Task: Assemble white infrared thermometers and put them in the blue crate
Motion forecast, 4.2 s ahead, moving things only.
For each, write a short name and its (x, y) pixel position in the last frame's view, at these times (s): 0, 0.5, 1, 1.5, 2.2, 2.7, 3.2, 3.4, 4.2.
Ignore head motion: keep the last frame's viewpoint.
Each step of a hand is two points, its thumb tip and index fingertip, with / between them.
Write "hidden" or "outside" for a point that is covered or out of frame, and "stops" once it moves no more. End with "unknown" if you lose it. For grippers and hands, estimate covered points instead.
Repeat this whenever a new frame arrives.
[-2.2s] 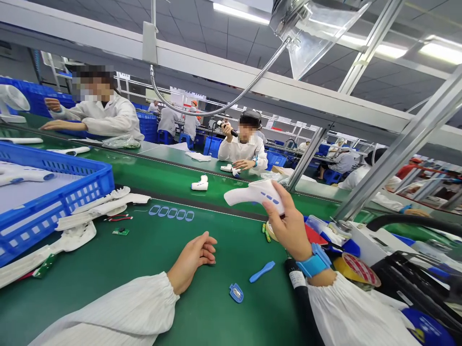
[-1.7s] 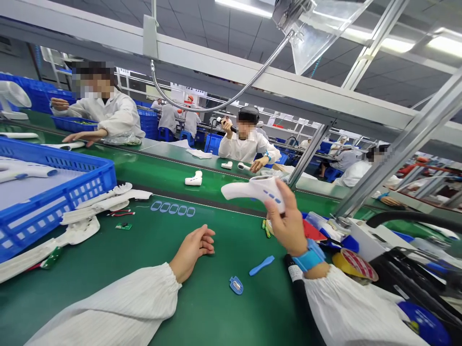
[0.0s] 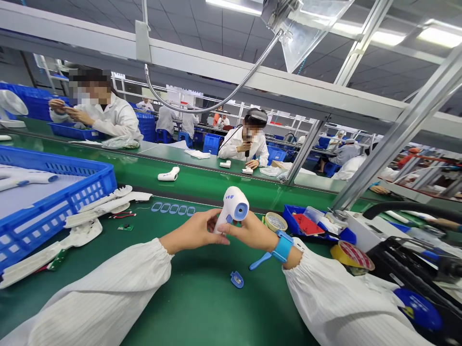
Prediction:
white infrared thermometer: (232, 209) (232, 205) (206, 212) (188, 215) (219, 234) (192, 241) (199, 235) (210, 243) (221, 263)
white thermometer shell half: hidden (235, 231) (247, 216) (238, 220) (237, 222) (235, 225) (243, 219) (262, 217) (224, 269)
left hand: (230, 243)/(233, 219) (219, 227)/(224, 214) (197, 225)/(198, 218) (188, 234)/(199, 228) (196, 242)/(211, 232) (195, 246)/(201, 228) (190, 220)/(197, 227) (204, 234)/(207, 235) (212, 259)/(223, 245)
right hand: (219, 226)/(219, 225) (231, 231)/(232, 226) (237, 221)/(239, 219) (240, 234)/(244, 230) (230, 241)/(228, 247) (245, 236)/(246, 225) (251, 227)/(254, 233) (269, 230)/(268, 233) (247, 276)/(245, 258)

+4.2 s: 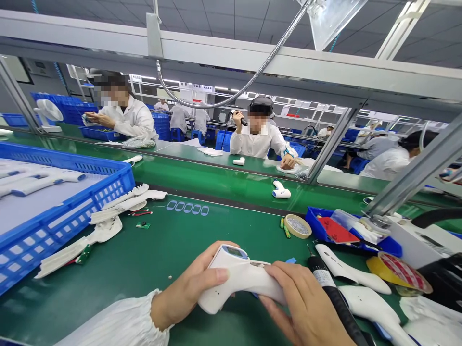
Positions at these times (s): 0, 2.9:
white infrared thermometer: (238, 274) (117, 264)
left hand: (229, 270)/(239, 253) (127, 247)/(130, 244)
right hand: (268, 291)/(265, 269) outside

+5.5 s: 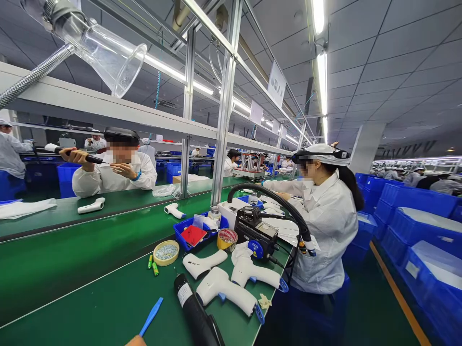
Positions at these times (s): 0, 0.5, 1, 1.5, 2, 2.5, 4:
black electric screwdriver: (195, 312) (195, 312) (195, 312) (206, 339) (212, 306) (155, 301) (170, 343)

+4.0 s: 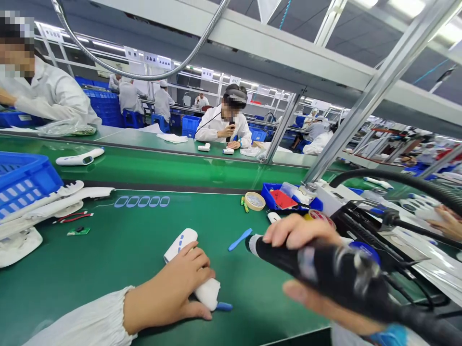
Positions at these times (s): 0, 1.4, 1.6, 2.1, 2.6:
white infrared thermometer: (193, 269) (181, 246) (183, 249) (181, 258) (185, 259)
blue battery cover: (224, 307) (185, 191) (186, 191) (190, 195) hidden
green batteries: (244, 204) (230, 199) (219, 191) (199, 193) (190, 202)
left hand: (215, 326)/(218, 284) (195, 194)/(197, 201) (193, 193)/(199, 198) (195, 194)/(199, 211) (186, 189)/(200, 202)
right hand: (282, 282)/(284, 246) (225, 195)/(226, 194) (216, 188)/(216, 185) (193, 199)/(194, 193) (193, 182)/(202, 184)

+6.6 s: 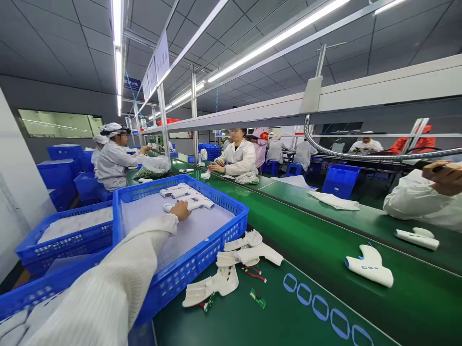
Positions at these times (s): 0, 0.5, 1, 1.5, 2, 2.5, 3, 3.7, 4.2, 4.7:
white infrared thermometer: (173, 207) (180, 206) (296, 275) hidden hidden hidden hidden hidden outside outside
left hand: (192, 209)/(189, 205) (202, 206)/(199, 205) (285, 301)/(269, 266) unknown

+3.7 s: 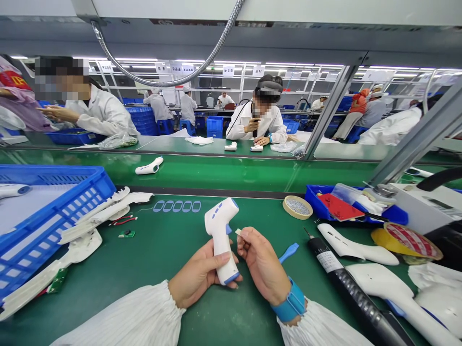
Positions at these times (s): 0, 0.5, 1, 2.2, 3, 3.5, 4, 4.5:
black electric screwdriver: (345, 286) (345, 286) (345, 286) (345, 286) (381, 322) (425, 270) (343, 261) (329, 257)
white infrared thermometer: (222, 235) (217, 236) (218, 237) hidden (249, 278) (247, 275) stops
small piece of masking tape: (238, 232) (238, 232) (238, 232) outside hidden hidden hidden hidden
right hand: (242, 230)/(243, 238) (241, 230)/(242, 238) (241, 229)/(242, 237) outside (406, 331)/(369, 314) unknown

